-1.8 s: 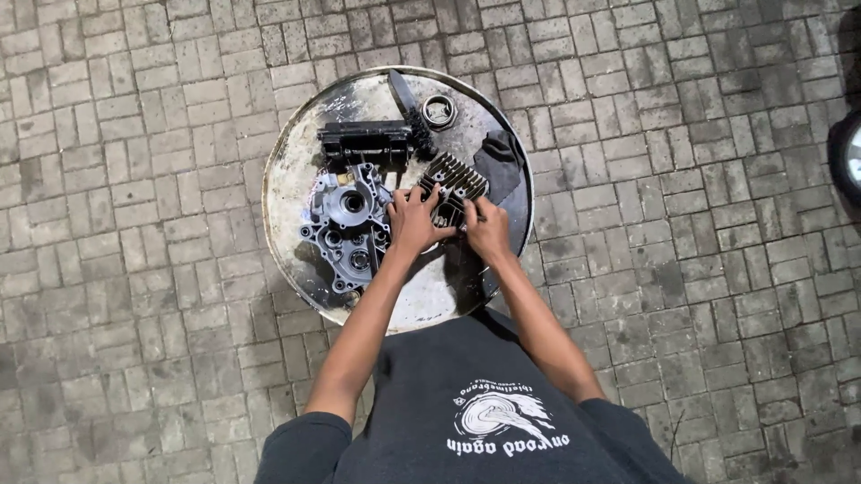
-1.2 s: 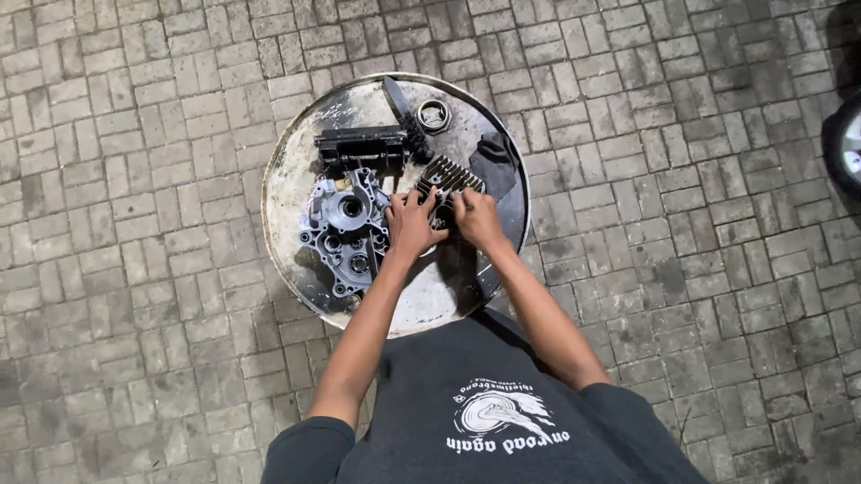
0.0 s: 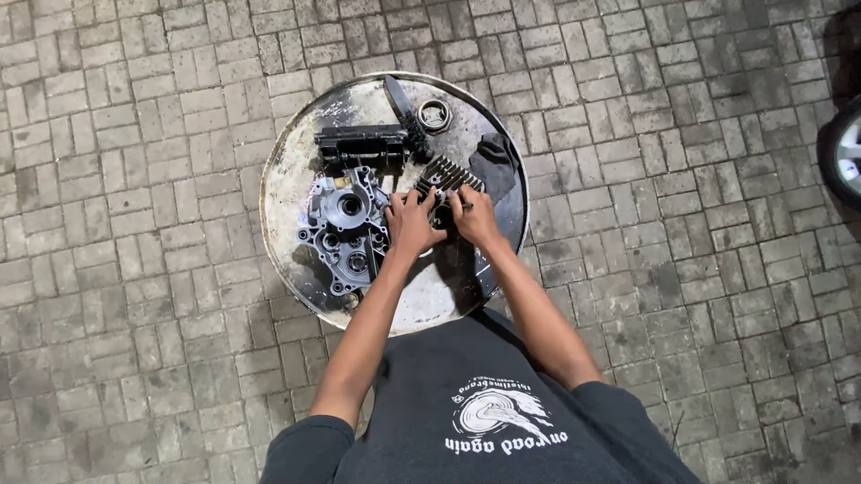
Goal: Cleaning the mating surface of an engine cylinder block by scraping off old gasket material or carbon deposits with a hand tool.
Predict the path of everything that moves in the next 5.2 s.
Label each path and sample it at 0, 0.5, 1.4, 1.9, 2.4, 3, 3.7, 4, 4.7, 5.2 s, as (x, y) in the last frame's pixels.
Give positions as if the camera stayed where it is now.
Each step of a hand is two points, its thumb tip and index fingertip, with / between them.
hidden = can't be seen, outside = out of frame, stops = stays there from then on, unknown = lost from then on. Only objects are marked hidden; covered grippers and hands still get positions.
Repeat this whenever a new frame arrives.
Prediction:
thin metal scraper: (463, 200) (469, 205) (473, 211) (477, 217) (482, 234) (488, 228) (475, 241) (502, 221) (535, 226) (485, 234)
right hand: (451, 191)/(458, 204) (457, 199)/(463, 210) (459, 195)/(465, 210) (460, 201)/(464, 216) (478, 224)/(478, 238) (482, 215)/(483, 226) (465, 232)/(469, 244) (492, 204)/(493, 219) (520, 204)/(518, 212) (470, 232)/(475, 230)

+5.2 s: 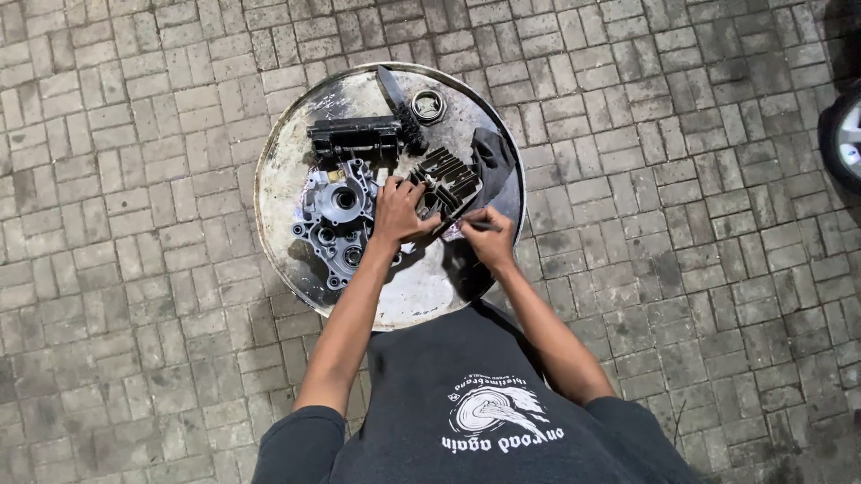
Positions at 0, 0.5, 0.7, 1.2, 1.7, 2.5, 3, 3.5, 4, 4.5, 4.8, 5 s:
thin metal scraper: (478, 225) (466, 242) (448, 243) (451, 243) (490, 218) (498, 192) (475, 197) (448, 221) (469, 222) (512, 217) (497, 200) (489, 187)
left hand: (441, 218)/(422, 188) (437, 214)/(421, 185) (439, 214)/(422, 186) (438, 211)/(420, 187) (434, 208)/(417, 186) (430, 198)/(416, 181) (433, 198)/(416, 182) (432, 197)/(414, 181) (432, 200)/(416, 181) (443, 220)/(419, 196) (443, 228)/(422, 197) (437, 228)/(423, 197)
right hand: (463, 223)/(467, 221) (454, 222)/(459, 233) (438, 237)/(445, 246) (440, 233)/(447, 246) (475, 200)/(480, 217) (485, 173)/(490, 185) (463, 192)/(470, 202) (437, 215)/(447, 227) (455, 197)/(463, 212) (486, 205)/(497, 214) (485, 202)/(490, 199) (480, 193)/(483, 191)

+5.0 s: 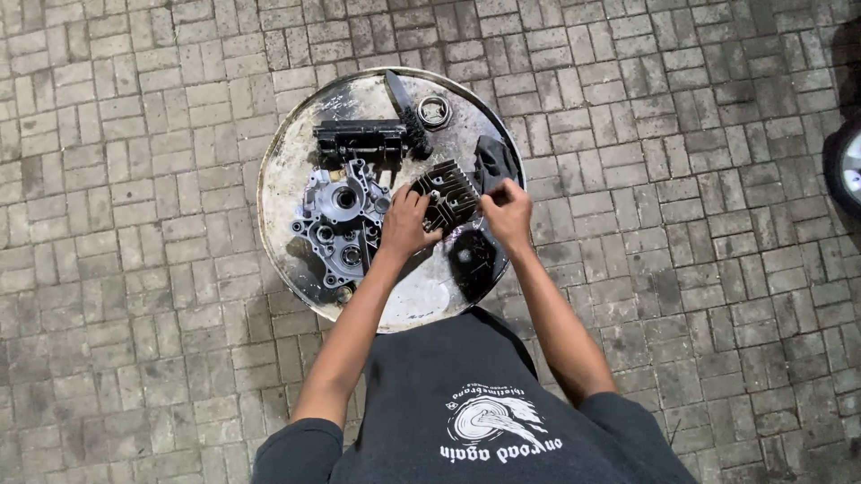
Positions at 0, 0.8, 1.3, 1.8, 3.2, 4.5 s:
finned engine cylinder block: (441, 199) (440, 199) (441, 206) (436, 198) (419, 197) (417, 193)
thin metal scraper: (491, 194) (485, 197) (481, 199) (477, 250) (436, 207) (431, 215)
left hand: (438, 232)/(426, 201) (423, 232)/(426, 200) (433, 235)/(430, 197) (443, 233)/(429, 176) (416, 242)/(411, 189) (410, 240)/(410, 189)
right hand: (482, 199)/(485, 197) (439, 214)/(445, 198) (470, 195)/(467, 194) (476, 251)/(471, 240) (436, 208)/(429, 210) (433, 210)/(424, 223)

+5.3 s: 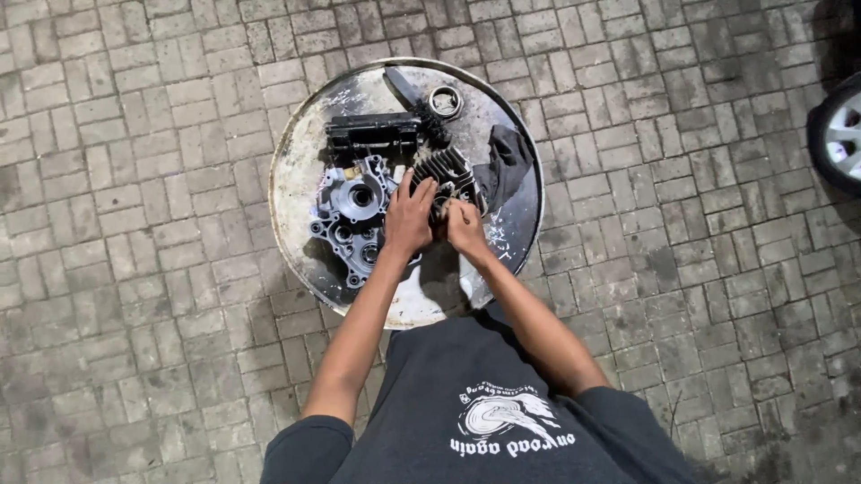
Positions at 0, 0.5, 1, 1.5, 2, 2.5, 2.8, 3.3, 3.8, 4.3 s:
thin metal scraper: (460, 211) (439, 201) (449, 199) (443, 201) (446, 191) (442, 201) (443, 200) (447, 191) (442, 196) (443, 211)
right hand: (452, 203)/(443, 216) (435, 199)/(441, 214) (442, 184)/(440, 203) (443, 201)/(445, 219) (438, 190)/(437, 210) (438, 206)/(441, 222) (439, 206)/(440, 217) (442, 193)/(442, 206) (434, 202)/(439, 211) (438, 208)/(446, 225)

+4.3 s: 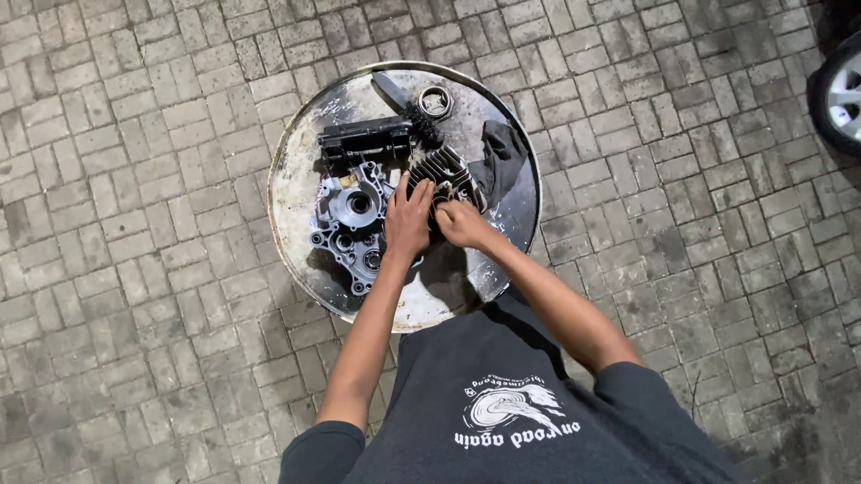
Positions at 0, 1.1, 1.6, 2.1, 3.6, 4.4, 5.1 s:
finned engine cylinder block: (441, 187) (442, 190) (451, 194) (457, 190) (446, 197) (448, 195) (455, 198)
thin metal scraper: (443, 211) (447, 220) (452, 269) (460, 264) hidden hidden hidden
left hand: (424, 211)/(432, 182) (428, 230)/(433, 186) (455, 189)/(450, 181) (455, 180)/(455, 175) (426, 161)/(417, 152) (435, 169)/(426, 156) (440, 177)/(417, 168)
right hand: (437, 209)/(446, 224) (446, 223)/(450, 233) (475, 286)/(448, 262) (494, 212)/(482, 223) (449, 251)/(448, 187) (450, 228)/(447, 191) (481, 168)/(487, 178)

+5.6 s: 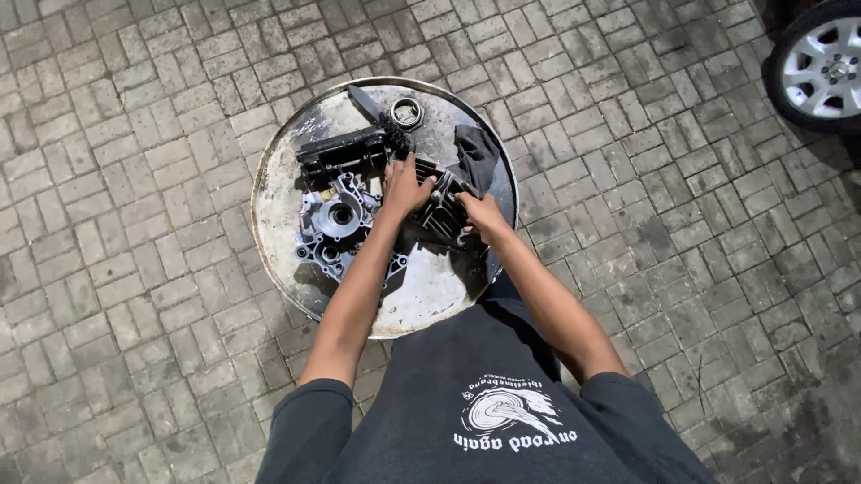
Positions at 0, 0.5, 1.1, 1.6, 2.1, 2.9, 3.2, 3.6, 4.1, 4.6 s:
finned engine cylinder block: (441, 203) (445, 208) (426, 206) stops
thin metal scraper: hidden hidden (431, 255) (446, 263) (446, 204) (440, 186) (436, 183) (435, 185) (423, 215) (440, 203)
left hand: (434, 177)/(410, 154) (451, 177)/(437, 159) (437, 206)/(415, 175) (432, 206)/(415, 175) (417, 204)/(416, 178) stops
right hand: (454, 193)/(478, 200) (465, 208)/(478, 215) (442, 268)/(446, 258) (456, 265)/(461, 255) (443, 209)/(446, 206) (434, 199)/(438, 191) (433, 201)/(435, 194) (430, 204)/(435, 196) (423, 229)/(422, 227) (429, 208)/(447, 221)

